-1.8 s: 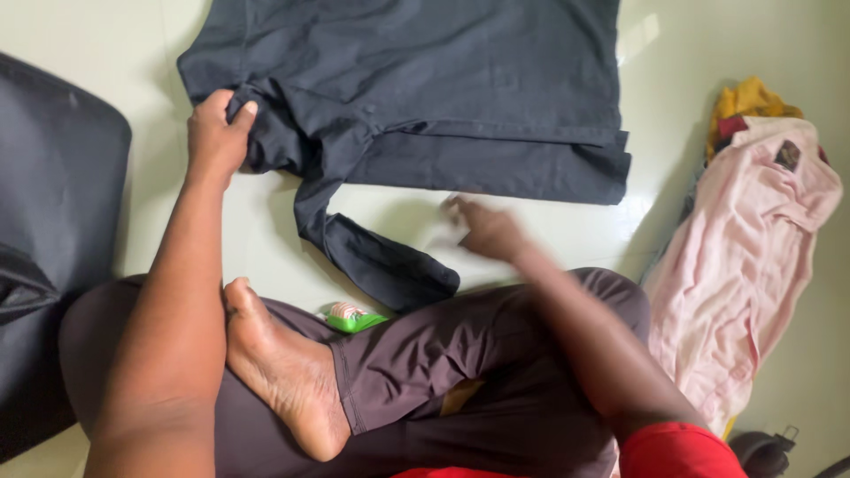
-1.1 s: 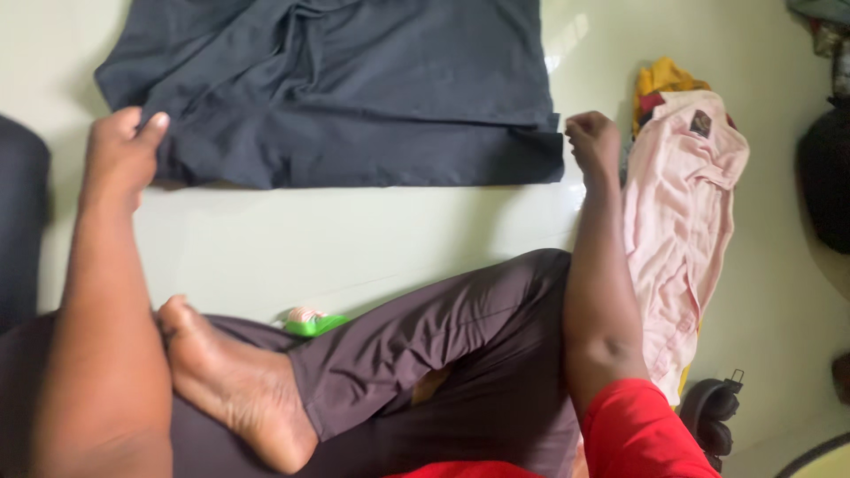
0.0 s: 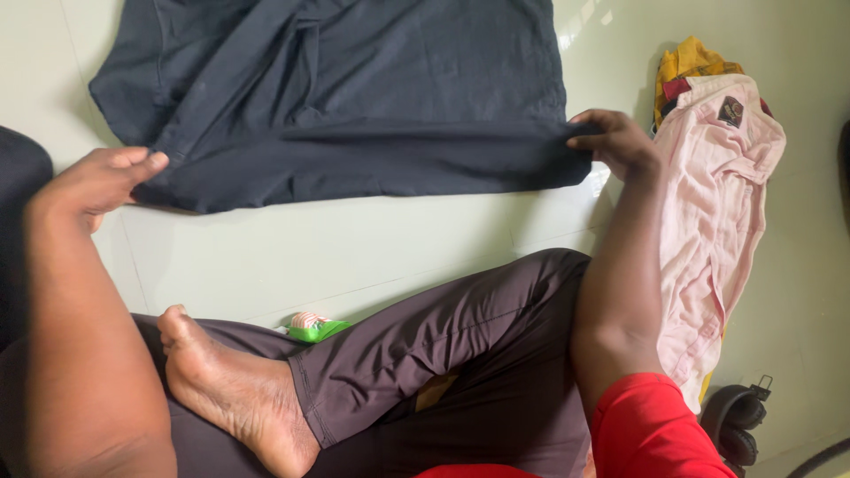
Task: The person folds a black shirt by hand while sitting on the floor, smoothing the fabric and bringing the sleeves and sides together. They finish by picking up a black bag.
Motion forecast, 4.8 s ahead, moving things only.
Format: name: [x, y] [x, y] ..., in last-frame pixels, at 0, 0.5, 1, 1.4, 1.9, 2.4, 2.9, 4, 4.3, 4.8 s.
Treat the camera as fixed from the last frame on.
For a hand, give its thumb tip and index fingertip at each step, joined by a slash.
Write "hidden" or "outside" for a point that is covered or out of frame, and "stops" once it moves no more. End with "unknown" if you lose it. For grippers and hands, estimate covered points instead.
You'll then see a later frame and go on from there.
black long-sleeved shirt: [352, 80] [366, 82] [346, 88] [350, 84] [353, 80] [358, 91] [398, 92] [386, 119] [381, 107] [398, 118]
left hand: [166, 159]/[146, 154] [161, 142]/[157, 145] [165, 164]/[154, 164] [163, 132]/[155, 139] [268, 155]/[240, 106] [275, 167]/[227, 108] [182, 133]/[165, 121] [309, 67]/[293, 63] [397, 9]/outside [447, 44]/[455, 27]
right hand: [571, 145]/[571, 124] [565, 120]/[573, 87] [556, 123]/[558, 111] [556, 127]/[556, 112] [398, 161]/[402, 113] [532, 118]/[549, 85] [509, 147]/[521, 132] [441, 166]/[457, 163] [438, 158]/[454, 156] [526, 64]/[486, 88]

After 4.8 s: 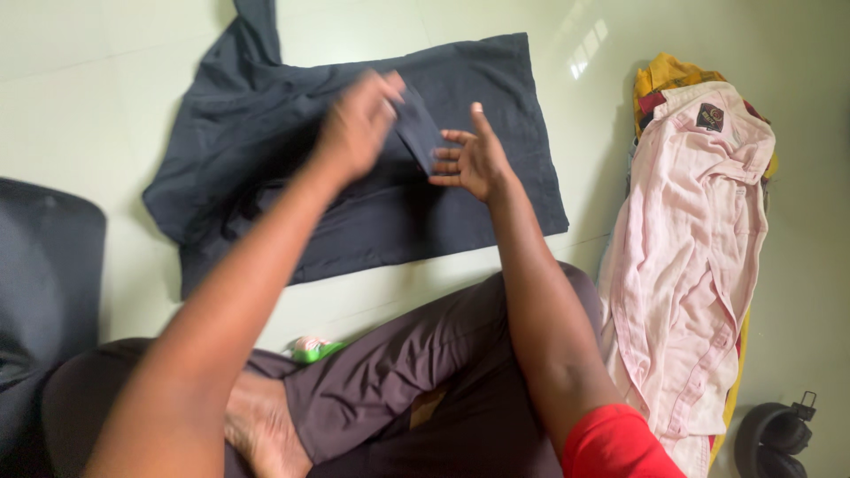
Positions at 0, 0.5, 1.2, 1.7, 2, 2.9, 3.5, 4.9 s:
black long-sleeved shirt: [365, 179] [377, 165] [348, 171] [358, 167] [348, 164] [356, 176] [357, 165] [361, 173]
left hand: [382, 113]/[387, 98] [259, 240]/[248, 213] [243, 214]/[237, 205] [294, 278]/[281, 250] [315, 213]/[310, 190] [367, 271]/[355, 219] [289, 222]/[248, 194] [281, 228]/[244, 197]
right hand: [468, 115]/[442, 142] [461, 207]/[474, 182] [487, 136]/[480, 122] [510, 201]/[517, 182] [505, 192]/[508, 181] [464, 217]/[481, 212] [460, 197]/[479, 186] [469, 191]/[488, 155]

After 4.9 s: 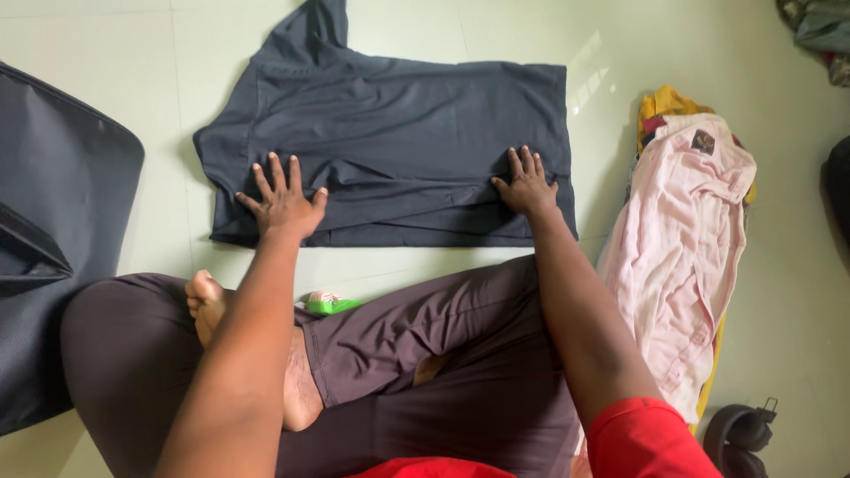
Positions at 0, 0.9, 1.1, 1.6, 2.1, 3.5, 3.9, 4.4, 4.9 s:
black long-sleeved shirt: [396, 153] [381, 175] [382, 176] [379, 184] [404, 192] [378, 201] [383, 201] [395, 219] [367, 217]
right hand: [494, 177]/[513, 149] [533, 81]/[533, 67] [524, 86]/[518, 59] [556, 144]/[554, 136] [575, 186]/[569, 180] [508, 161]/[526, 135] [533, 148]/[555, 128] [431, 214]/[441, 188] [384, 225]/[392, 200]

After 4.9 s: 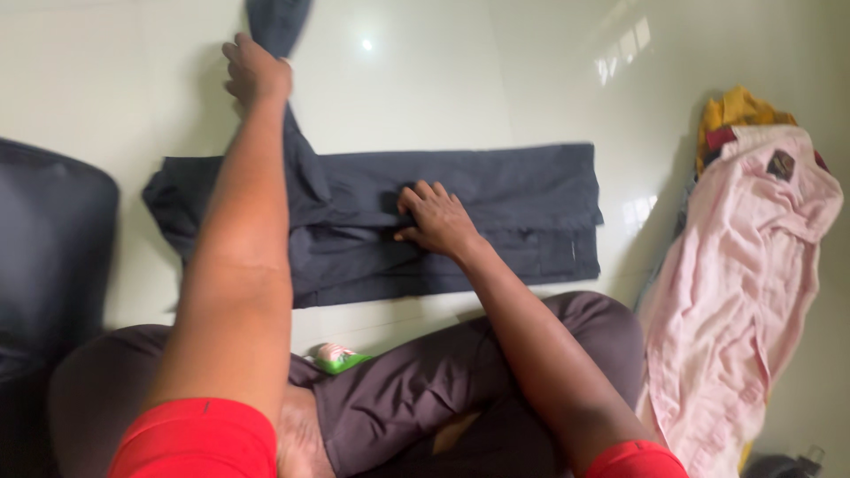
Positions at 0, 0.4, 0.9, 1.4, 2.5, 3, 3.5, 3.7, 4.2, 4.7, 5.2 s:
black long-sleeved shirt: [379, 223] [411, 223] [421, 229] [423, 233] [396, 214] [401, 216] [399, 215] [394, 218] [395, 219] [419, 217] [403, 217]
left hand: [281, 64]/[241, 39] [403, 236]/[402, 187] [290, 272]/[265, 206] [294, 270]/[287, 191] [265, 182]/[269, 179] [255, 176]/[256, 171] [369, 261]/[357, 232] [363, 236]/[355, 228] [345, 270]/[337, 264] [223, 175]/[214, 151] [196, 162]/[205, 138]
right hand: [398, 239]/[407, 210] [466, 159]/[462, 153] [458, 275]/[471, 251] [446, 336]/[465, 326] [581, 172]/[578, 154] [609, 182]/[592, 165] [563, 163]/[566, 150] [567, 166]/[568, 147] [580, 182]/[584, 147] [449, 217]/[449, 185] [440, 211]/[446, 162]

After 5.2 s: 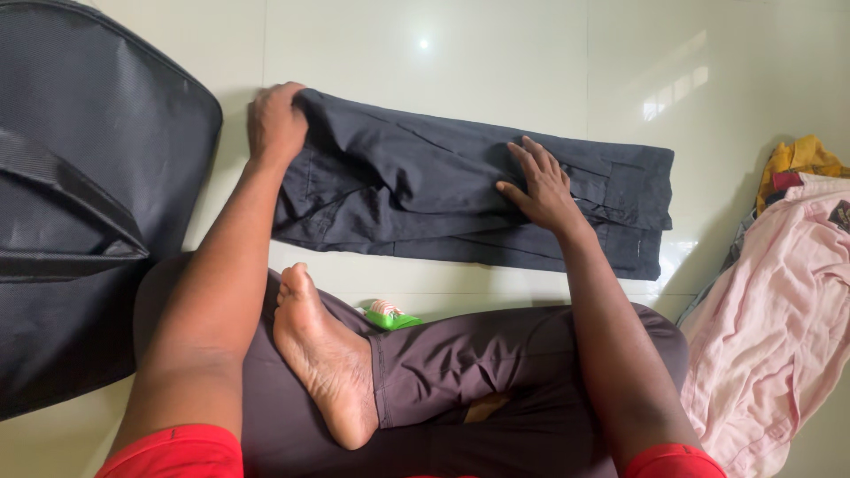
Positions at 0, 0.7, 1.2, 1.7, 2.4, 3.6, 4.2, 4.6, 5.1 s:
black long-sleeved shirt: [462, 189] [461, 195] [456, 182] [454, 181] [447, 179] [469, 177] [468, 175] [476, 179] [464, 178]
left hand: [292, 107]/[305, 87] [334, 120]/[328, 86] [308, 100]/[287, 74] [348, 117]/[314, 80] [423, 178]/[398, 115] [398, 184]/[379, 123] [319, 92]/[305, 81] [259, 69]/[262, 57] [303, 118]/[289, 101]
right hand: [498, 188]/[511, 145] [677, 158]/[680, 163] [649, 137]/[665, 128] [500, 163]/[514, 123] [465, 154]/[489, 117] [497, 178]/[506, 140] [617, 176]/[625, 174] [532, 181]/[537, 164] [488, 194]/[488, 165]

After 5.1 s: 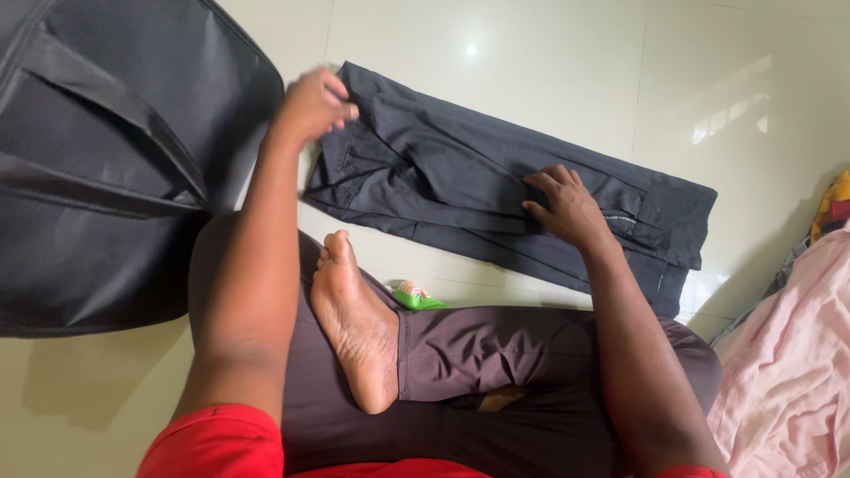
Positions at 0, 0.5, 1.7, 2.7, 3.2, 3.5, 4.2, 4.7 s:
black long-sleeved shirt: [502, 189] [503, 184] [501, 186] [504, 181] [496, 178] [489, 183] [490, 181] [449, 172]
left hand: [354, 118]/[343, 102] [373, 164]/[369, 153] [374, 107]/[348, 74] [447, 145]/[435, 96] [555, 213]/[551, 164] [554, 213]/[549, 164] [571, 185]/[566, 155] [475, 146]/[511, 155]
right hand: [526, 206]/[528, 178] [522, 208]/[523, 178] [495, 186]/[492, 174] [712, 208]/[725, 214] [680, 210]/[693, 233] [699, 188]/[711, 219] [691, 182]/[713, 159] [642, 140]/[623, 142]

